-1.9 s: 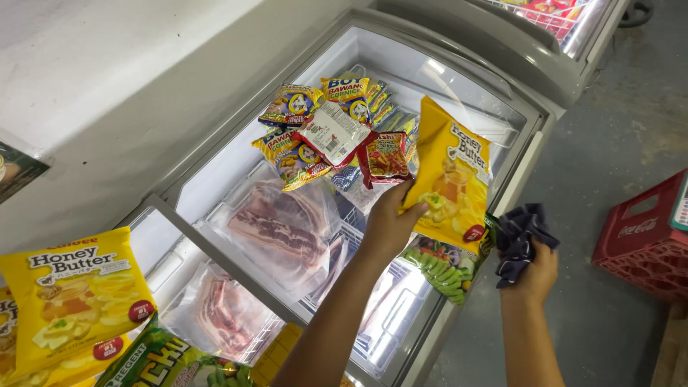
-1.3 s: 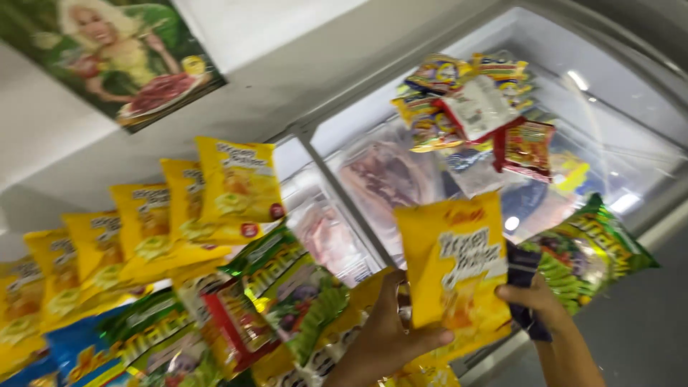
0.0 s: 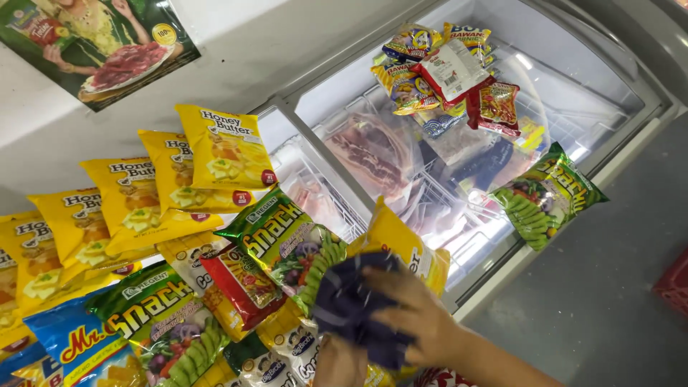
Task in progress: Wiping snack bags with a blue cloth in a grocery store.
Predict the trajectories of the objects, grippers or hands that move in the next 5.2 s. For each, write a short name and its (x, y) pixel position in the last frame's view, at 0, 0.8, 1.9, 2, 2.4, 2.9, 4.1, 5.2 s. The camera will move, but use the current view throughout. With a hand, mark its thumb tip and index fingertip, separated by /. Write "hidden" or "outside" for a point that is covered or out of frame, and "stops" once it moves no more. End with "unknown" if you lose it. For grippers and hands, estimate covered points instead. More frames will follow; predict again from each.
yellow Calbee Honey Butter chip bag: (392, 263) (386, 276) (372, 239) (354, 240) (354, 274) (349, 264) (365, 256) (356, 270)
dark blue striped cloth: (360, 306) (381, 227) (341, 257) (350, 275) (390, 241) (394, 221) (382, 274) (369, 272)
left hand: (367, 342)/(355, 307) (334, 276)/(371, 252) (318, 283)/(345, 256) (292, 287)/(317, 247) (311, 283)/(325, 282) (335, 281)/(336, 275) (360, 308)/(362, 299) (344, 314)/(350, 306)
right hand: (375, 338)/(369, 316) (389, 269)/(377, 235) (356, 295)/(344, 274) (370, 319)/(353, 295) (393, 256)/(390, 230) (396, 247)/(392, 209) (375, 322)/(375, 291) (372, 314)/(355, 285)

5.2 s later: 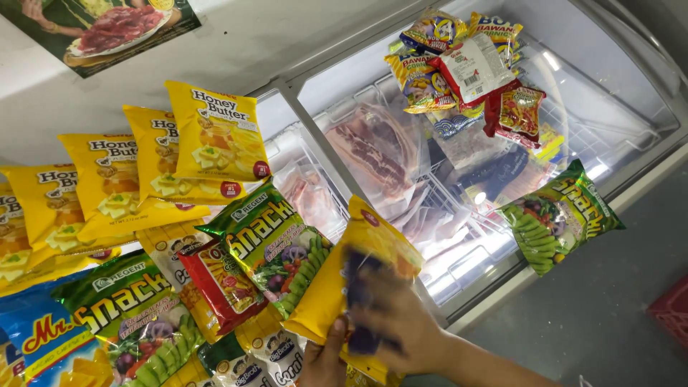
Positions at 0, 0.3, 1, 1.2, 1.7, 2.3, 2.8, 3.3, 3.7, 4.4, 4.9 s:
yellow Calbee Honey Butter chip bag: (355, 282) (349, 290) (356, 286) (361, 287) (357, 288) (342, 283) (335, 272) (346, 265) (349, 268) (392, 286) (412, 309)
dark blue striped cloth: (368, 299) (376, 273) (382, 263) (366, 285) (384, 231) (361, 271) (378, 270) (343, 295) (327, 311) (467, 272) (477, 277)
left hand: (338, 328)/(345, 319) (333, 326)/(341, 313) (350, 329)/(353, 319) (354, 338)/(355, 329) (347, 324)/(353, 314) (327, 319)/(335, 306) (313, 310)/(325, 304) (326, 318)/(342, 313) (318, 322)/(326, 308) (337, 338)/(332, 306) (383, 341)/(386, 322)
right hand: (367, 345)/(352, 313) (374, 315)/(364, 275) (379, 313)/(367, 280) (364, 322)/(354, 298) (379, 270)/(374, 236) (363, 310)/(349, 287) (378, 308)/(372, 284) (344, 348)/(330, 318) (347, 361)/(319, 332) (458, 255)/(452, 246) (473, 289)/(459, 261)

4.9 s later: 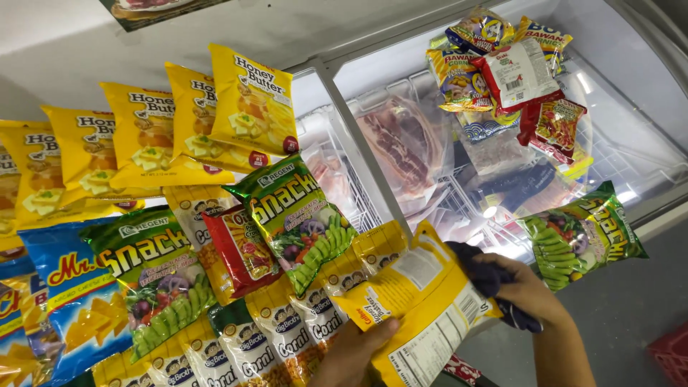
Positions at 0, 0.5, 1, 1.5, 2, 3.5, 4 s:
yellow Calbee Honey Butter chip bag: (421, 303) (384, 268) (373, 269) (376, 264) (375, 261) (384, 267) (391, 276)
dark blue striped cloth: (491, 282) (385, 294) (405, 249) (430, 243) (442, 238) (433, 243) (413, 220)
left hand: (391, 329)/(394, 312) (374, 301)/(374, 292) (362, 290)/(368, 283) (365, 289)/(368, 280) (359, 286)/(362, 282) (381, 311)/(377, 293) (379, 318)/(380, 307)
right hand: (485, 293)/(475, 263) (390, 336)/(366, 302) (396, 273)/(392, 252) (428, 261)/(425, 234) (431, 251)/(443, 221) (419, 287)/(417, 259) (398, 248)/(398, 229)

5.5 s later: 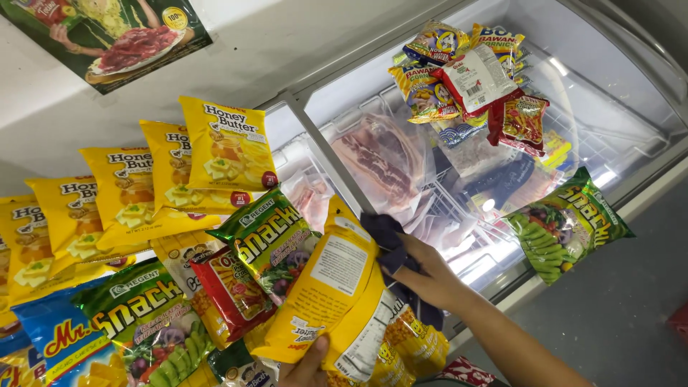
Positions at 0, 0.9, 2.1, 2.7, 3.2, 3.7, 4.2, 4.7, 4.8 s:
yellow Calbee Honey Butter chip bag: (331, 296) (357, 302) (357, 296) (380, 308) (373, 314) (372, 313) (371, 299) (366, 289) (368, 287)
dark blue striped cloth: (402, 263) (379, 257) (437, 256) (421, 271) (407, 263) (394, 256) (457, 275) (387, 267) (377, 279)
left hand: (323, 345)/(307, 312) (350, 327)/(357, 328) (335, 316)/(331, 301) (357, 320)/(362, 321) (341, 310)/(351, 308) (339, 308)/(350, 307) (337, 308)/(348, 304) (334, 305)/(346, 300) (338, 302)/(348, 300)
right hand: (389, 271)/(381, 241) (353, 276)/(366, 249) (438, 234)/(445, 219) (426, 252)/(407, 240) (417, 253)/(423, 205) (440, 278)/(399, 250) (485, 258)/(468, 246) (364, 306)/(367, 268) (364, 322)/(364, 282)

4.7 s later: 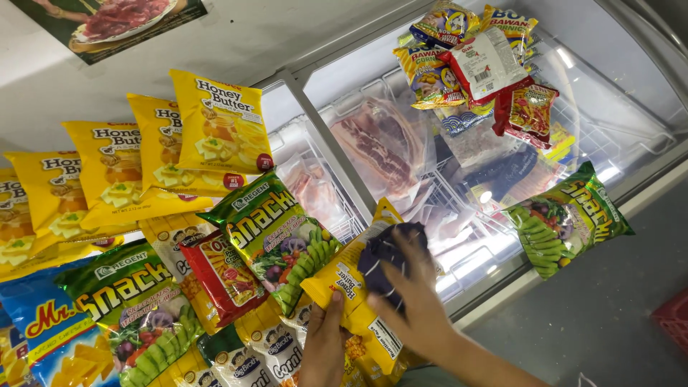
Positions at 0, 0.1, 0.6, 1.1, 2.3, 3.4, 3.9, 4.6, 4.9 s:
yellow Calbee Honey Butter chip bag: (368, 282) (371, 280) (374, 282) (357, 279) (352, 287) (356, 269) (357, 290) (345, 278) (347, 288)
dark blue striped cloth: (392, 261) (381, 273) (386, 265) (395, 269) (397, 274) (360, 305) (382, 240) (384, 237) (348, 248)
left hand: (335, 296)/(347, 291) (340, 294)/(349, 292) (367, 296)/(371, 296) (351, 321)/(351, 305) (340, 327)/(345, 313) (351, 330)/(349, 314) (351, 330)/(351, 319) (340, 325)/(340, 311) (348, 325)/(354, 313)
right hand: (368, 300)/(372, 262) (366, 316)/(368, 275) (369, 296)/(377, 245) (383, 302)/(379, 272) (388, 304)/(398, 253) (360, 329)/(357, 294) (374, 276)/(371, 234) (367, 275)/(375, 222) (349, 283)/(338, 243)

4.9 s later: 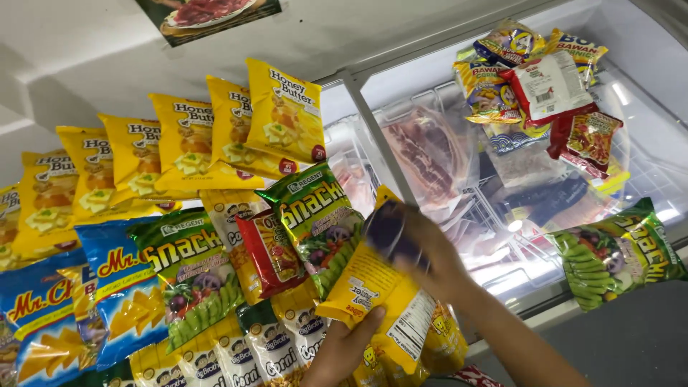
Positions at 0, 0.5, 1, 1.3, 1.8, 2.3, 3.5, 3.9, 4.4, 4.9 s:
yellow Calbee Honey Butter chip bag: (378, 279) (374, 280) (371, 252) (388, 270) (408, 278) (403, 288) (411, 265) (408, 267) (402, 270) (406, 263)
dark blue striped cloth: (393, 236) (385, 243) (391, 301) (381, 294) (481, 244) (499, 246) (390, 291) (393, 258) (470, 245) (437, 234)
left hand: (376, 314)/(382, 305) (370, 303)/(374, 289) (356, 308)/(361, 293) (378, 313)/(381, 306) (391, 315)/(386, 314) (376, 341)/(384, 321) (388, 298)/(391, 299) (386, 298)/(393, 298) (385, 292)/(391, 287) (388, 287)/(393, 284)
right hand: (391, 269)/(383, 231) (382, 273)/(380, 227) (396, 330)/(393, 296) (387, 330)/(382, 294) (496, 244)/(479, 234) (491, 257)/(506, 240) (393, 323)/(400, 298) (391, 284)/(397, 251) (454, 263)/(469, 240) (426, 261)/(439, 235)

